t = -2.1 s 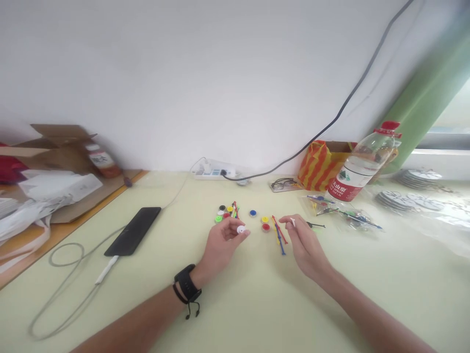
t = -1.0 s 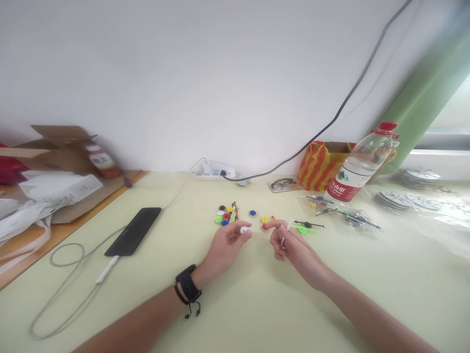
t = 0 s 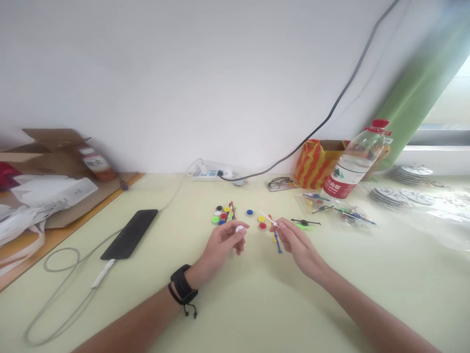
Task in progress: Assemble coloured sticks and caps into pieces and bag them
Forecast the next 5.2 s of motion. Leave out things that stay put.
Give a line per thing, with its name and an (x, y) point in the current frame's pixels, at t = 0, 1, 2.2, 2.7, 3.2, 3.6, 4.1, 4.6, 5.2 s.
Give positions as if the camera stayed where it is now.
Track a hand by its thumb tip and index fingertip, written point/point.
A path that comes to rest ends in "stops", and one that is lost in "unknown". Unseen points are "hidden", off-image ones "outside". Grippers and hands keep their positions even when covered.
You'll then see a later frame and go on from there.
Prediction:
white round cap: (240, 229) (253, 242) (257, 247) (253, 239) (256, 241) (252, 236) (255, 236) (254, 239) (255, 240)
white plastic stick: (269, 219) (250, 244) (257, 249) (256, 242) (258, 245) (255, 241) (257, 237) (257, 240) (258, 241)
left hand: (248, 232)/(251, 232) (260, 247)/(262, 235) (259, 250)/(264, 245) (253, 237)/(253, 233) (255, 240)/(255, 236) (253, 236)/(253, 233) (254, 239)/(253, 234) (255, 239)/(256, 235) (256, 241)/(256, 236)
right hand: (279, 223)/(275, 236) (268, 246)/(261, 249) (268, 236)/(266, 234) (268, 245)/(263, 224) (264, 246)/(266, 245) (266, 249)/(261, 228) (269, 238)/(281, 253) (266, 247)/(260, 228) (272, 238)/(277, 246)

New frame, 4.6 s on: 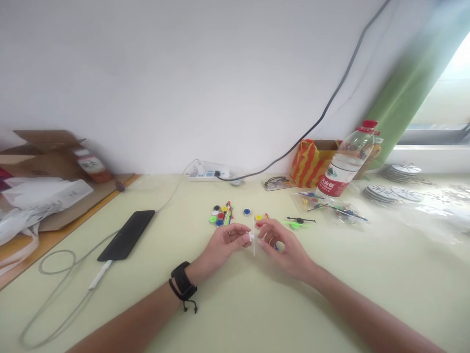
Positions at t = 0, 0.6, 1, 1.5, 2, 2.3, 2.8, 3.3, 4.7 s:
left hand: (251, 237)/(253, 232) (252, 238)/(253, 234) (253, 239)/(255, 235) (253, 238)/(254, 234) (253, 239)/(253, 235) (253, 238)/(254, 235) (252, 238)/(253, 234) (254, 240)/(254, 237) (258, 247)/(257, 247)
right hand: (263, 244)/(257, 226) (268, 235)/(274, 243) (261, 248)/(254, 234) (268, 238)/(264, 236) (266, 236)/(273, 245) (260, 248)/(255, 239) (267, 235)/(277, 255) (259, 248)/(257, 245) (284, 221)/(280, 222)

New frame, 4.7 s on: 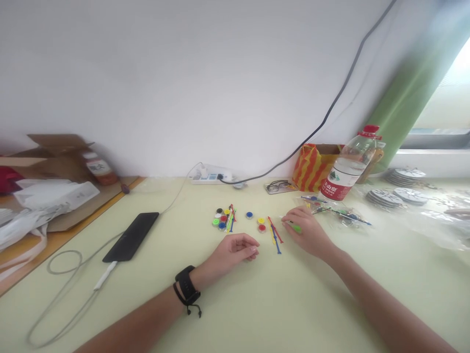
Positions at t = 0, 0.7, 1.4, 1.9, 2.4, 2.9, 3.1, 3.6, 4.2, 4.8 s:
red plastic stick: (275, 229) (276, 220) (271, 226) (271, 225) (268, 226) (260, 240) (258, 234) (256, 203) (250, 190) (245, 191)
red round cap: (261, 227) (261, 227) (261, 227) (261, 227) (261, 227) (253, 248) (250, 241) (253, 206) (249, 204) (248, 202)
left hand: (261, 250)/(259, 250) (258, 255)/(267, 255) (256, 260)/(261, 239) (255, 260)/(258, 236) (255, 259)/(257, 232) (255, 253)/(258, 251) (256, 247)/(254, 244) (262, 215)/(262, 208) (256, 211)/(257, 202) (254, 209)/(255, 201)
right hand: (286, 224)/(282, 225) (282, 224)/(282, 228) (281, 228)/(280, 232) (281, 226)/(278, 229) (278, 227)/(275, 231) (272, 236)/(268, 242) (273, 231)/(265, 234) (268, 207)/(264, 209) stops

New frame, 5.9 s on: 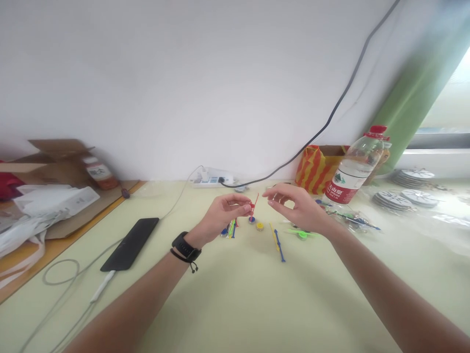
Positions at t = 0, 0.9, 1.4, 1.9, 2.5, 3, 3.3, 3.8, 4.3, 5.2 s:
red plastic stick: (254, 207) (251, 210) (251, 223) (251, 215) (250, 217) (252, 221) (251, 222) (251, 222) (250, 225) (251, 216)
red round cap: (251, 208) (248, 210) (250, 217) (248, 214) (248, 216) (251, 219) (250, 220) (249, 221) (250, 221) (248, 213)
left hand: (251, 207)/(252, 202) (248, 212)/(248, 209) (250, 218)/(252, 216) (248, 216)/(249, 216) (248, 216)/(253, 215) (248, 222)/(254, 215) (249, 227)/(253, 219) (249, 227)/(251, 220) (249, 224)/(252, 219) (248, 212)/(251, 214)
right hand: (271, 202)/(264, 198) (262, 206)/(281, 227) (254, 222)/(257, 216) (257, 214)/(281, 229) (262, 208)/(266, 212) (266, 206)/(270, 210) (268, 203)/(271, 205) (263, 212)/(260, 214) (261, 221)/(255, 220) (263, 213)/(254, 186)

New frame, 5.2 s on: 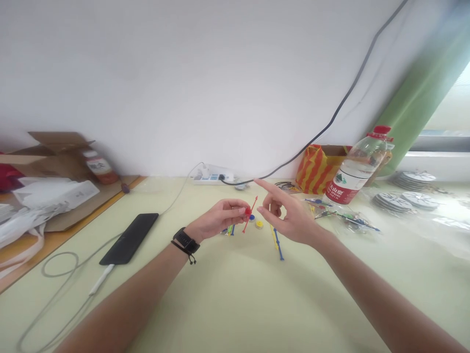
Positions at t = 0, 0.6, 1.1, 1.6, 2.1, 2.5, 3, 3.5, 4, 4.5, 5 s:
red plastic stick: (250, 214) (249, 214) (248, 210) (240, 198) (242, 200) (244, 203) (246, 212) (247, 205) (255, 213) (256, 210) (275, 219)
red round cap: (248, 211) (247, 212) (247, 209) (240, 198) (240, 200) (241, 203) (243, 210) (244, 206) (252, 213) hidden hidden
yellow plastic stick: (274, 238) (274, 238) (274, 238) (276, 240) (272, 227) (274, 212) (270, 218) (277, 193) (272, 205) (271, 212) (277, 216)
yellow round cap: (258, 224) (258, 224) (258, 224) (258, 224) (258, 224) (258, 224) (258, 224) (258, 224) (258, 224) (258, 224) (258, 241)
left hand: (247, 210)/(251, 212) (247, 211)/(251, 211) (245, 207)/(251, 209) (236, 196)/(241, 200) (236, 198)/(242, 198) (237, 201)/(241, 198) (241, 209)/(244, 207) (243, 204)/(245, 205) (250, 212)/(252, 212) (255, 212)/(258, 216) (259, 249)/(259, 239)
right hand: (263, 211)/(254, 184) (255, 218)/(260, 218) (272, 209)/(275, 214) (277, 235)/(274, 237) (275, 226)/(273, 229) (276, 215)/(272, 218) (274, 220)/(269, 224) (273, 197)/(274, 200) (261, 209)/(261, 210) (266, 215)/(267, 219) (281, 224)/(282, 224)

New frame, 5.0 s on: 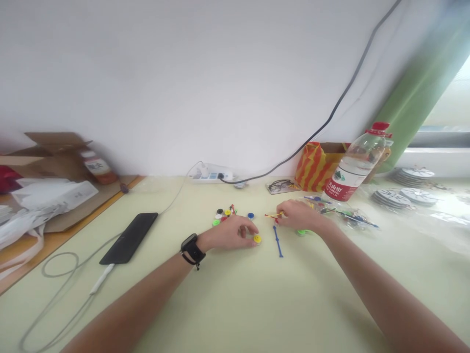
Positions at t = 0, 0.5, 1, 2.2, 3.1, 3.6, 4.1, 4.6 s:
yellow plastic stick: (275, 214) (279, 214) (281, 213) (258, 247) (257, 250) (255, 250) (253, 239) (249, 237)
yellow round cap: (257, 239) (258, 239) (259, 239) (254, 246) (254, 242) (253, 242) (250, 237) (247, 234)
left hand: (258, 246)/(259, 237) (261, 247)/(261, 241) (264, 246)/(260, 238) (259, 252)/(262, 244) (253, 243)/(253, 235) (251, 241)/(251, 236) (249, 237)/(250, 233) (244, 233)/(248, 230)
right hand: (280, 222)/(281, 221) (279, 222)/(280, 220) (278, 215)/(280, 214) (265, 250)/(258, 248) (270, 240)/(267, 220) (265, 252)/(273, 265) (275, 239)/(275, 243) (285, 242)/(280, 247)

